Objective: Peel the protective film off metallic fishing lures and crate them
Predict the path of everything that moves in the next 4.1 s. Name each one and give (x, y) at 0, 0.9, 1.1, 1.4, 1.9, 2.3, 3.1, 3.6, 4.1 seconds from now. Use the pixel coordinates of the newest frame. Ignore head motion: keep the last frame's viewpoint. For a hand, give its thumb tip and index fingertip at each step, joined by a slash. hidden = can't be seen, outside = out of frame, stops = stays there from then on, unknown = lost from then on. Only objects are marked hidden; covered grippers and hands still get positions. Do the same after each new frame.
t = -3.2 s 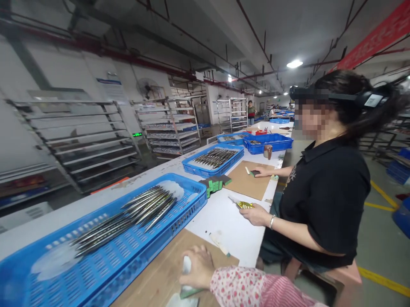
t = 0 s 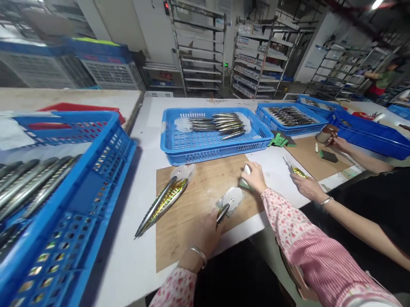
white and green sanding block: (246, 177) (215, 188) (236, 180) (235, 179) (231, 181) (243, 168) (235, 187) (234, 184) (242, 174)
metallic gold fishing lure with orange belly: (220, 217) (200, 218) (201, 217) (201, 216) (200, 217) (198, 215) (222, 212) stops
left hand: (223, 216)/(220, 213) (212, 212)/(210, 209) (212, 212)/(210, 210) (212, 212)/(210, 211) (212, 212)/(210, 210) (213, 210)/(211, 199) (220, 216)/(222, 201) (222, 215)/(222, 204) (222, 213)/(224, 202)
right hand: (242, 173)/(243, 163) (218, 191)/(212, 178) (230, 183)/(225, 173) (227, 186)/(221, 174) (227, 186)/(222, 174) (239, 169)/(238, 156) (235, 183)/(234, 171) (233, 181)/(233, 170) (239, 173)/(240, 163)

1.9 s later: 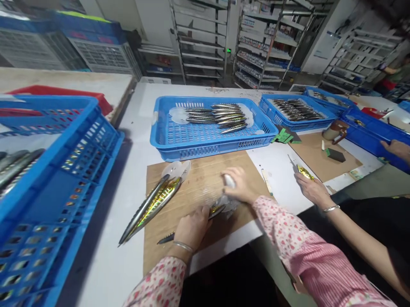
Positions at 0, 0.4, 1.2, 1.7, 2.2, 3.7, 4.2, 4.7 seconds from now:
white and green sanding block: (229, 183) (243, 170) (233, 190) (233, 187) (242, 176) (234, 177) (225, 179) (210, 188)
metallic gold fishing lure with orange belly: (194, 223) (191, 223) (218, 218) (219, 219) (220, 218) hidden hidden (213, 215)
left hand: (207, 218)/(205, 215) (209, 217)/(207, 204) (216, 223)/(219, 206) (218, 223)/(219, 209) (218, 222)/(221, 208) unknown
right hand: (224, 189)/(220, 175) (238, 171)/(238, 156) (234, 186)/(233, 172) (231, 184)/(231, 172) (239, 175)/(240, 163) (221, 188)/(217, 174) (218, 187)/(218, 174) (218, 190)/(213, 179)

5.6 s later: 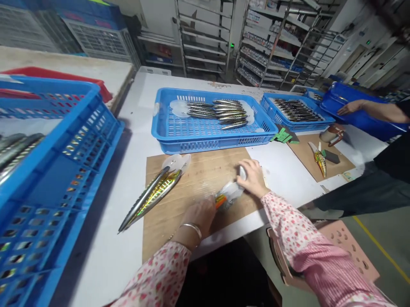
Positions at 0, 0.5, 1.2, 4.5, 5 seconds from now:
white and green sanding block: (242, 175) (225, 189) (232, 188) hidden hidden
metallic gold fishing lure with dark back: (145, 197) (145, 197) (145, 197) (168, 191) (193, 204)
right hand: (233, 181)/(230, 168) (228, 188)/(225, 174) (231, 184)/(230, 171) unknown

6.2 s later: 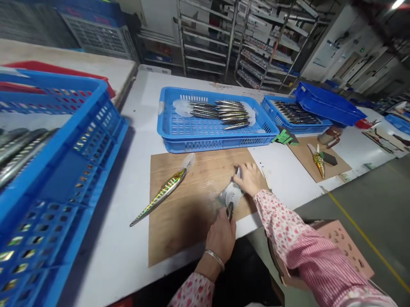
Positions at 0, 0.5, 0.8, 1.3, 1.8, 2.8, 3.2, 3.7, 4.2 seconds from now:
white and green sanding block: (238, 175) (237, 194) (238, 195) (237, 178) (235, 196) (245, 174) (230, 197) (249, 178) (220, 184)
metallic gold fishing lure with dark back: (229, 213) (230, 216) (230, 215) (229, 214) (227, 218) (223, 216) (223, 218) (206, 220) (196, 216)
left hand: (231, 219)/(230, 217) (231, 219)/(230, 218) (231, 220)/(230, 219) (231, 219)/(229, 218) (229, 218)/(228, 217) (228, 217)/(227, 214) (230, 216)/(228, 213) (221, 215)/(221, 209) (217, 211)/(215, 207)
right hand: (236, 181)/(236, 172) (234, 187)/(233, 177) (235, 187)/(234, 178) (236, 187)/(235, 177) (234, 192)/(230, 180) (241, 177)/(239, 165) (228, 195)/(224, 182) (243, 174)/(245, 163) (224, 191)/(220, 177)

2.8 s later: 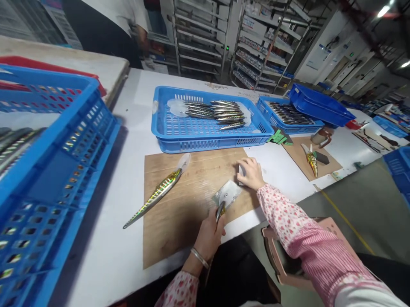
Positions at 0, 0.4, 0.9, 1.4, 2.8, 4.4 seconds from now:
white and green sanding block: (241, 173) (226, 196) (245, 176) (217, 183) (219, 183) (240, 180)
metallic gold fishing lure with dark back: (219, 214) (220, 216) (202, 219) (192, 215) stops
left hand: (225, 215)/(224, 212) (226, 214)/(224, 211) (217, 214)/(217, 208) (213, 210)/(211, 206) (215, 209)/(212, 205) (210, 209)/(211, 206)
right hand: (238, 176)/(235, 164) (225, 194)/(221, 181) (239, 172)/(241, 161) (220, 190)/(216, 176) (224, 187)/(219, 174) (228, 183)/(224, 171)

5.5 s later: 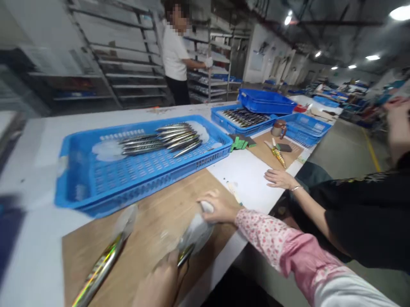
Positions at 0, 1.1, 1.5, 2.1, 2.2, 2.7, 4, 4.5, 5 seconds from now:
white and green sanding block: (207, 208) (206, 210) (203, 206) (200, 207) (198, 224) (194, 204) (193, 213) (205, 212) (199, 213)
metallic gold fishing lure with dark back: (176, 263) (161, 289) (160, 286) (196, 260) (196, 260) (194, 259) (189, 266) (163, 291) (164, 291)
left hand: (177, 264)/(180, 261) (184, 266)/(181, 264) (184, 264)/(180, 260) (199, 262)/(195, 256) (199, 263)/(196, 257) (198, 262)/(196, 257) (196, 262)/(193, 254) (187, 265)/(183, 262) (186, 262)/(183, 260)
right hand: (193, 221)/(189, 206) (195, 217)/(188, 206) (198, 211)/(193, 198) (196, 215)/(193, 202) (193, 224)/(189, 211) (193, 214)/(192, 203) (191, 226)/(185, 216) (203, 216)/(197, 199) (188, 224)/(182, 215)

